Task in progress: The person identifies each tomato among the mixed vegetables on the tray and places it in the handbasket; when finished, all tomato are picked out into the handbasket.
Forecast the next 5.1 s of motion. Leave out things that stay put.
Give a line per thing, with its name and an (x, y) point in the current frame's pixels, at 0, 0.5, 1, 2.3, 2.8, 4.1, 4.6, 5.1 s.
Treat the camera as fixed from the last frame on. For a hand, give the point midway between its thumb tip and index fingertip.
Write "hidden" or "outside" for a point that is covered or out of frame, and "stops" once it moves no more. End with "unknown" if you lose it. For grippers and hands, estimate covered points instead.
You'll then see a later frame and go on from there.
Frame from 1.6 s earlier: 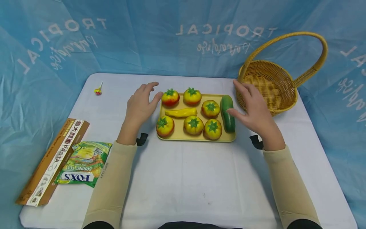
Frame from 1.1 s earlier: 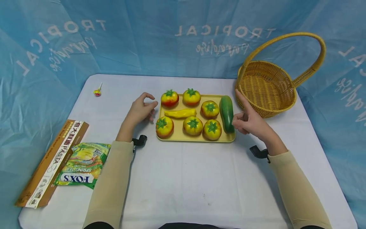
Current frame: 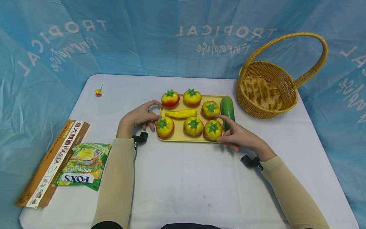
yellow-red tomato: (213, 130) (213, 130) (213, 130) (227, 116) (262, 88) (262, 83) (250, 81) (250, 81)
right hand: (212, 127) (210, 129) (209, 129) (226, 115) (258, 88) (259, 81) stops

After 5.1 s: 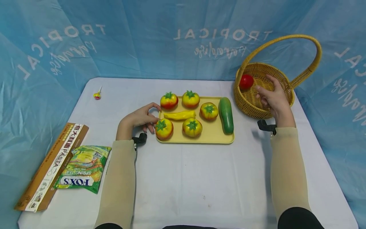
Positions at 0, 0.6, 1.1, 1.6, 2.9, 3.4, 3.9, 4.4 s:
yellow-red tomato: (192, 128) (192, 128) (192, 128) (192, 128) (192, 128) (192, 128) (192, 128) (197, 120)
right hand: (257, 81) (249, 80) (217, 96) (200, 109) (189, 126) (189, 126) (189, 127) (194, 119)

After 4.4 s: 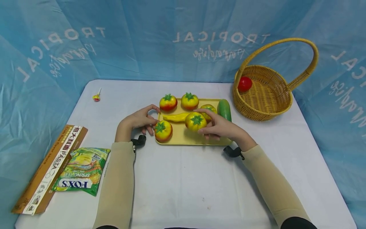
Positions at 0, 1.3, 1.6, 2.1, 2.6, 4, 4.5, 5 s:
yellow-red tomato: (196, 122) (253, 88) (258, 87) (258, 87) (253, 95) (258, 101) stops
right hand: (193, 121) (249, 87) (253, 87) (255, 86) (255, 85) (238, 87) (216, 97) (205, 106)

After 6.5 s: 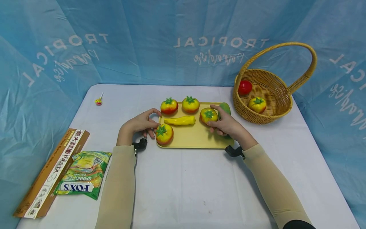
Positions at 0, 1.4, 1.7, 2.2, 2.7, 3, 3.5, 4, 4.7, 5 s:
yellow-red tomato: (209, 116) (208, 114) (214, 109) (232, 98) (258, 91) (269, 91) (275, 95) (275, 98) (269, 98) (269, 98)
right hand: (205, 114) (205, 113) (210, 108) (228, 96) (255, 90) (266, 89) (273, 92) (273, 93) (257, 88) (235, 88)

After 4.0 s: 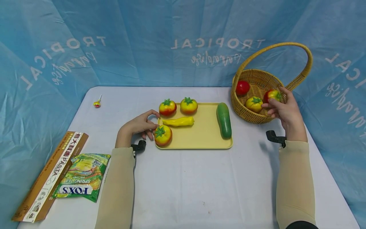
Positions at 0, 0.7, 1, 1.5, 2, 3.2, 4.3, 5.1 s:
yellow-red tomato: (273, 97) (264, 98) stops
yellow-red tomato: (189, 106) (189, 106) (189, 106) (189, 106) (189, 106) (189, 106) (189, 106) (202, 88)
right hand: (270, 93) (254, 88) (233, 88) (202, 92) (192, 97) (187, 102) (186, 104) (201, 87)

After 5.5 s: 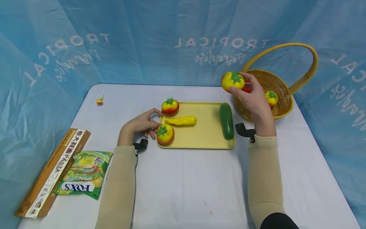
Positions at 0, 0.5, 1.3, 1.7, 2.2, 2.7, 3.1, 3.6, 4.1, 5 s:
yellow-red tomato: (233, 82) (263, 83) (256, 90) (245, 97) stops
right hand: (230, 80) (260, 82) (254, 88) (253, 89) (257, 85) (257, 78) (236, 75) (194, 87) (176, 97) (169, 101)

